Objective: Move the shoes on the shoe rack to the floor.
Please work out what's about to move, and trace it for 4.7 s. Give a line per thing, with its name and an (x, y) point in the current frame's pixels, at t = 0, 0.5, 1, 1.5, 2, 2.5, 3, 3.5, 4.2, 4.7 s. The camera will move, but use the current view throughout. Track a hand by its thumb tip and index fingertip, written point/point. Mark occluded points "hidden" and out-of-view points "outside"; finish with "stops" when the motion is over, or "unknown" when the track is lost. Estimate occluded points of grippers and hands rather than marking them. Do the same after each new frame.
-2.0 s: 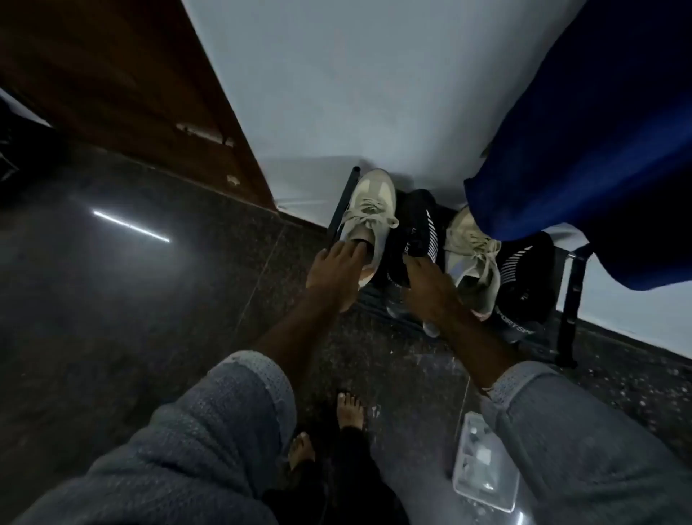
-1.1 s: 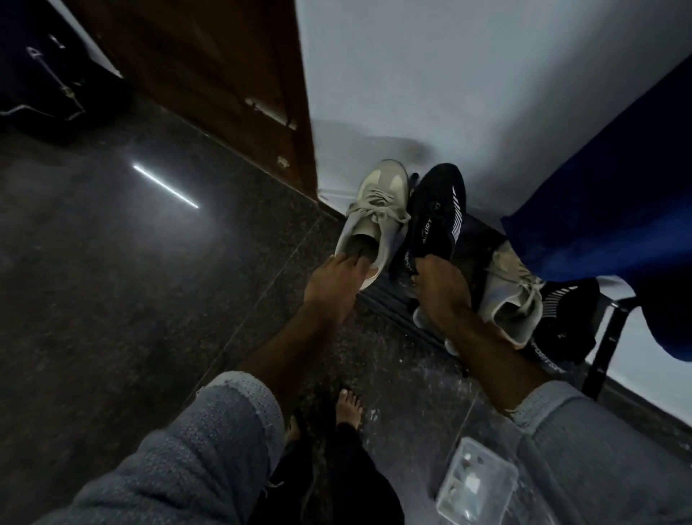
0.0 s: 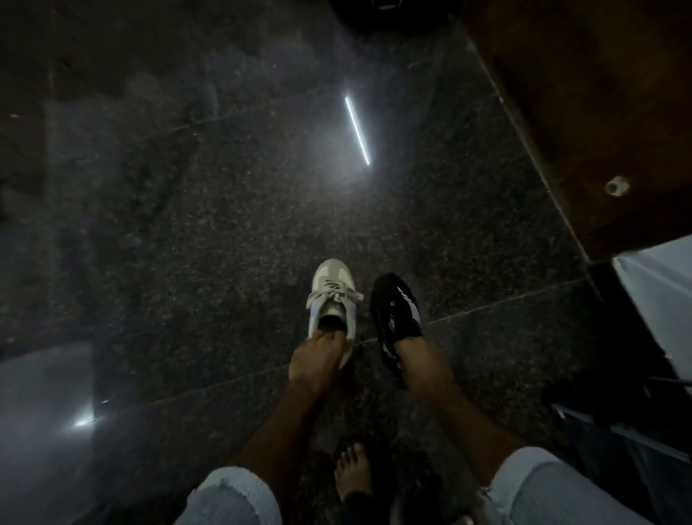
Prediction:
cream lace-up sneaker: (333, 303) (344, 322) (353, 329) stops
black shoe with white stripes: (396, 314) (382, 319) (389, 323) stops
cream lace-up sneaker: outside outside outside outside outside outside outside outside (498, 381) (433, 325)
black shoe with white stripes: outside outside outside outside outside outside outside outside (543, 401) (467, 337)
left hand: (341, 353)/(342, 341) (342, 346)/(343, 328) (421, 354)/(415, 336) outside unknown
right hand: (404, 357)/(401, 360) (392, 340)/(389, 342) (445, 372)/(452, 368) outside unknown

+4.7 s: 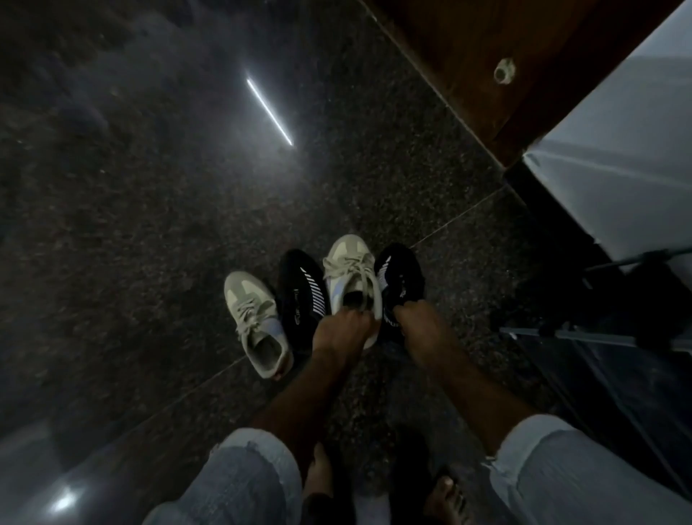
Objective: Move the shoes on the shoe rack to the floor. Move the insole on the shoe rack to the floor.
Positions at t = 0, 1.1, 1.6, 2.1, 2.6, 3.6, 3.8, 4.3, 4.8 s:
black shoe with white stripes: (399, 284) (383, 270) stops
left hand: (368, 326)/(368, 320) (641, 397)/(600, 351) unknown
right hand: (403, 319)/(399, 318) outside/(678, 402) unknown

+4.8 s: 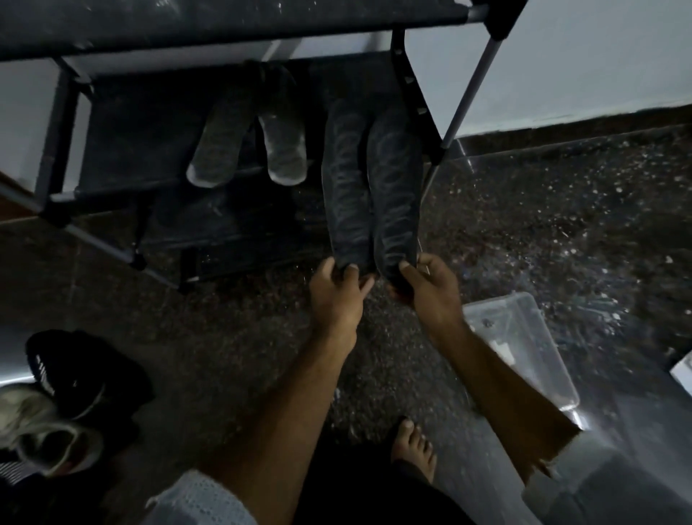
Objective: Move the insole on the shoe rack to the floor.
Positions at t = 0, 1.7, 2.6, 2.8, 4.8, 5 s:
black patterned insole: (347, 189) (325, 345) stops
black patterned insole: (395, 193) (372, 335) stops
grey insole: (222, 132) (222, 132) (227, 130) (224, 155) (253, 352) (253, 352)
grey insole: (282, 130) (282, 130) (280, 127) (284, 152) (287, 336) (287, 336)
left hand: (353, 265)/(352, 253) (307, 347)/(312, 351) (224, 178)/(217, 176) (229, 219)/(228, 217) (301, 370)/(303, 367) (332, 366)/(330, 365)
right hand: (404, 265)/(403, 265) (376, 334)/(374, 331) (284, 178)/(286, 186) (288, 210)/(289, 212) (381, 349)/(380, 346) (402, 363)/(407, 358)

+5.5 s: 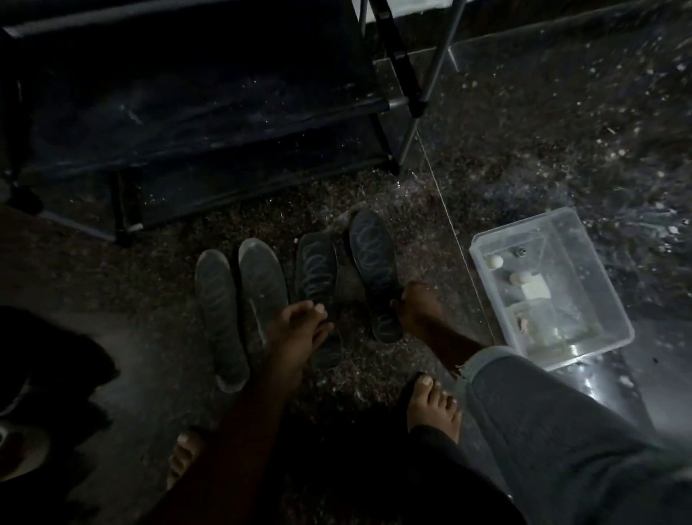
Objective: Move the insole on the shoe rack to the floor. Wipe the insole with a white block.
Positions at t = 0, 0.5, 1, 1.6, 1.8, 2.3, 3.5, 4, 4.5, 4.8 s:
black patterned insole: (376, 274) (384, 254) (353, 296) (352, 310) (354, 309) (342, 315) outside outside outside outside
small white block: (526, 327) (526, 327) (526, 327) (528, 331) (524, 328) (557, 300) hidden hidden hidden hidden
left hand: (320, 308)/(314, 307) (312, 270)/(318, 278) (308, 223)/(381, 236) (316, 247)/(379, 258) (318, 246)/(381, 257) (294, 230)/(366, 243) unknown
right hand: (394, 299)/(405, 293) (400, 285)/(409, 291) (386, 348)/(389, 348) (540, 336)/(522, 328) (533, 333)/(521, 322) (555, 296)/(558, 301) unknown

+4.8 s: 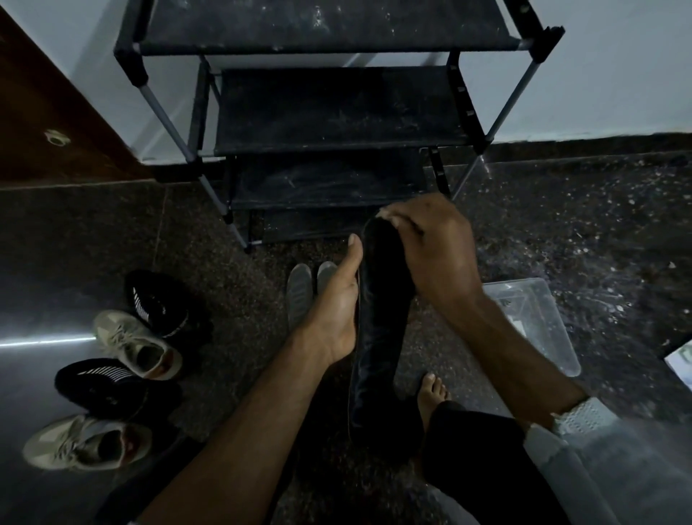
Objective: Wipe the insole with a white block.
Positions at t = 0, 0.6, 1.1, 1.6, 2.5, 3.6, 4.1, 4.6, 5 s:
black patterned insole: (381, 325) (373, 318) (366, 310) (374, 313) (365, 299) (368, 306) (378, 319) (377, 325) (378, 317)
small white block: (384, 214) (354, 246) (353, 239) (390, 210) (389, 224) (354, 241) (392, 209) (375, 218) (380, 220)
left hand: (358, 240)/(404, 249) (338, 228)/(388, 241) (342, 225)/(391, 235) (350, 232)/(401, 241) (335, 223)/(378, 229) (334, 227)/(385, 238) (358, 239)/(400, 245) (367, 244)/(408, 252) (361, 238)/(402, 245)
right hand: (398, 215)/(387, 211) (368, 250)/(355, 244) (368, 243)/(357, 236) (398, 213)/(390, 207) (394, 227)/(387, 220) (366, 238)/(354, 239) (402, 213)/(392, 210) (383, 224)/(372, 219) (390, 223)/(382, 217)

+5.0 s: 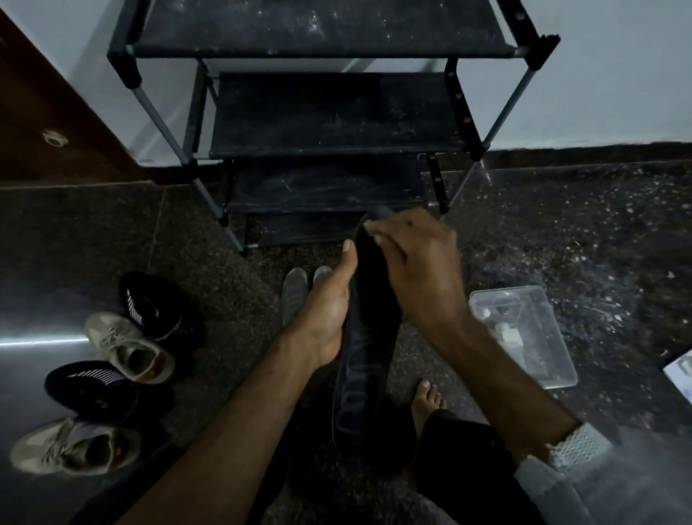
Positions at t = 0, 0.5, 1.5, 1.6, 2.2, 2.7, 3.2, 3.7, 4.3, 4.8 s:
black patterned insole: (368, 325) (358, 307) (346, 303) (351, 300) (348, 294) (337, 301) (335, 296) (343, 281) (345, 263) (336, 256)
small white block: (369, 226) (353, 240) (320, 264) (341, 252) (346, 256) (316, 271) (314, 271) (364, 237) (369, 233) (353, 246)
left hand: (352, 244)/(394, 252) (322, 230)/(375, 239) (311, 226)/(371, 243) (311, 226)/(373, 236) (306, 223)/(358, 231) (299, 221)/(351, 232) (296, 222)/(345, 228) (290, 212)/(344, 215) (309, 219)/(366, 224) (295, 216)/(360, 215)
right hand: (381, 229)/(373, 223) (363, 240)/(361, 230) (331, 265)/(326, 261) (350, 253)/(352, 249) (352, 256)/(357, 247) (327, 273)/(330, 267) (325, 273)/(328, 268) (370, 245)/(383, 239) (375, 240)/(385, 237) (363, 250)/(364, 249)

